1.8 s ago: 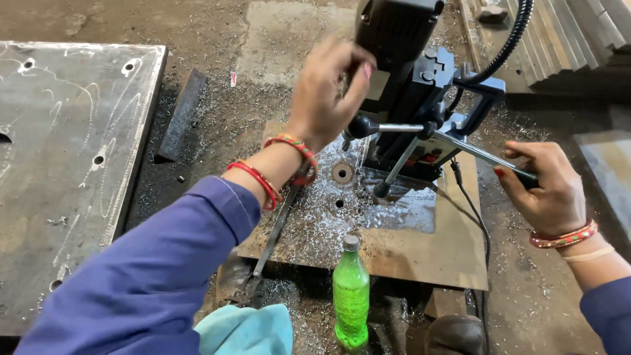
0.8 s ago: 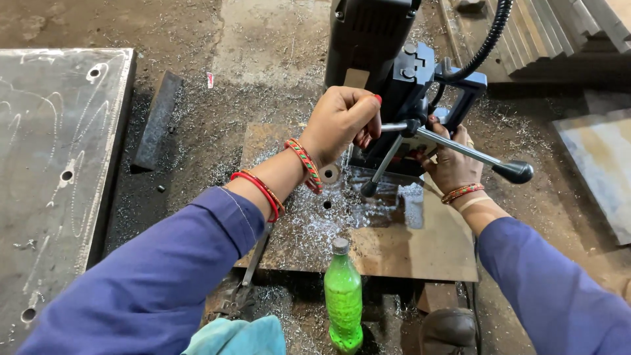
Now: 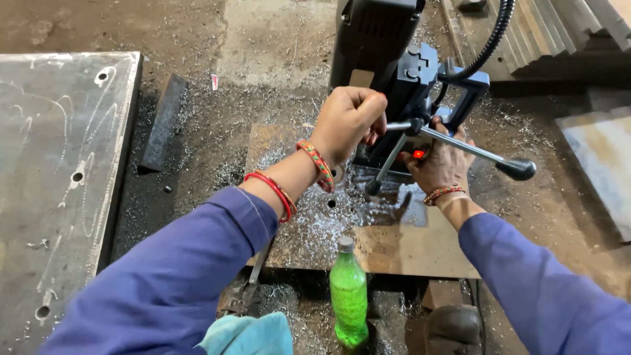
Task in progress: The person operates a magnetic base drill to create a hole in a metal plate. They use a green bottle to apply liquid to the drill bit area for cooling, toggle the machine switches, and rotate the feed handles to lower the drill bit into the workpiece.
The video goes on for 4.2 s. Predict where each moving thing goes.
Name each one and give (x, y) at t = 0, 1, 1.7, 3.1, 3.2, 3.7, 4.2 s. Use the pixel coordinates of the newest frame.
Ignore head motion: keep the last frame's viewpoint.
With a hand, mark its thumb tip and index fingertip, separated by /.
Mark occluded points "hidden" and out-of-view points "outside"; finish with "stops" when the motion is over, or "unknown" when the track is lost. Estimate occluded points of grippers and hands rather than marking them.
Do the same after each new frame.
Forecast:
left hand: (384, 100)/(380, 131) (360, 133)/(344, 141) (363, 134)/(350, 135) (494, 116)/(470, 120) (491, 115)/(467, 123) (490, 117)/(468, 126) (446, 104)/(428, 124)
right hand: (404, 161)/(436, 118) (568, 129)/(526, 121) (481, 124)/(506, 128) (436, 204)/(437, 197) (424, 206)/(435, 188) (401, 178)/(413, 161) (396, 173)/(450, 157)

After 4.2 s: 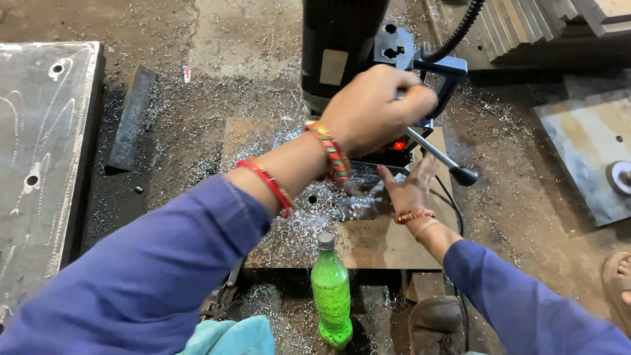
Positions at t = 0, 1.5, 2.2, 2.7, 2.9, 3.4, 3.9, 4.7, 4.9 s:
left hand: (425, 97)/(407, 118) (342, 131)/(347, 132) (342, 130)/(337, 136) (344, 134)/(322, 143) (344, 135)/(321, 143) stops
right hand: (379, 167)/(432, 150) (387, 154)/(432, 140) (387, 159)/(437, 141) (391, 160)/(438, 139) (391, 157)/(437, 138) (396, 158)/(439, 143) (396, 159)/(434, 143) (413, 172)/(445, 147) (411, 167)/(441, 136)

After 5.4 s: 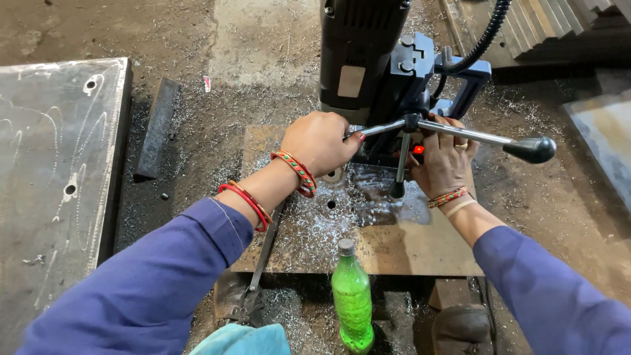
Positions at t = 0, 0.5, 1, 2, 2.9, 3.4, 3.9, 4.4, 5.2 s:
left hand: (361, 138)/(338, 145) (360, 139)/(337, 146) (360, 141)/(335, 147) (360, 139)/(337, 146) (363, 139)/(339, 144) (363, 139)/(339, 144) (361, 135)/(337, 142) (364, 120)/(359, 111) (528, 128)/(498, 118)
right hand: (406, 156)/(424, 126) (406, 156)/(421, 126) (398, 154)/(415, 124) (440, 164)/(450, 133) (486, 134)/(488, 123) (482, 139)/(490, 132) (521, 128)/(495, 131) (418, 201)/(412, 187) (419, 182)/(429, 154)

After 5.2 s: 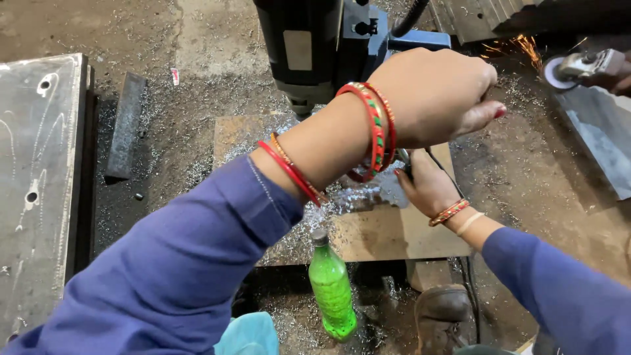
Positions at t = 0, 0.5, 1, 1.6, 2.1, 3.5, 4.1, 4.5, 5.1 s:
magnetic base drill with three-spoke feed handle: (355, 69) (356, 72) (359, 76) (364, 77) (363, 79) (363, 78) (362, 80) (361, 75) (370, 81)
left hand: (499, 111)/(469, 101) (466, 96)/(447, 97) (374, 84)/(366, 100) (371, 90)/(370, 105) (357, 92)/(364, 100) (327, 118)/(312, 125) (327, 127)/(310, 135) (328, 119)/(337, 113) (332, 121)/(333, 122)
right hand: (399, 172)/(409, 142) (393, 218)/(399, 189) (379, 143)/(401, 106) (378, 140)/(397, 106) (379, 147)/(398, 108) (432, 133)/(454, 125) (444, 117)/(449, 114) (410, 157)/(445, 124) (380, 145)/(416, 107)

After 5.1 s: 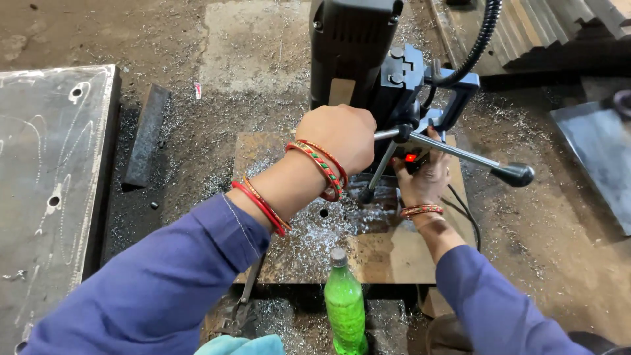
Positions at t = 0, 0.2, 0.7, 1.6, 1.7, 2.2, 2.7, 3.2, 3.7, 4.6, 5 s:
left hand: (357, 141)/(356, 141) (357, 140)/(356, 138) (354, 148)/(348, 148) (356, 148)/(335, 153) (356, 148)/(335, 154) (355, 148)/(335, 154) (356, 150)/(334, 155) (355, 146)/(332, 151) (353, 145)/(337, 147) (349, 144)/(331, 146) (350, 143)/(330, 147)
right hand: (394, 163)/(431, 129) (396, 163)/(435, 130) (400, 162)/(433, 129) (400, 162)/(442, 137) (399, 160)/(439, 136) (401, 163)/(433, 133) (402, 165)/(433, 137) (400, 164)/(432, 129) (480, 179)/(491, 170) (461, 136)/(446, 134) (461, 138)/(448, 137)

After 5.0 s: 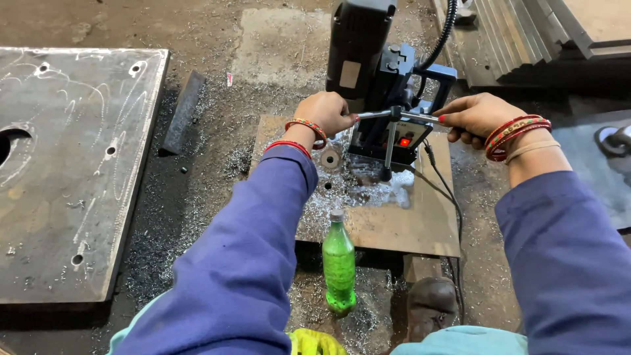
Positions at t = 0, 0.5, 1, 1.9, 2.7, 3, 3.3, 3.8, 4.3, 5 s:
right hand: (443, 118)/(434, 119) (441, 119)/(434, 120) (441, 119)/(434, 119) (441, 118)/(434, 119) (441, 118)/(434, 119) (441, 118)/(436, 120) (440, 118)/(435, 120) (441, 120)/(436, 120) (437, 118)/(451, 107) (345, 290)/(359, 262)

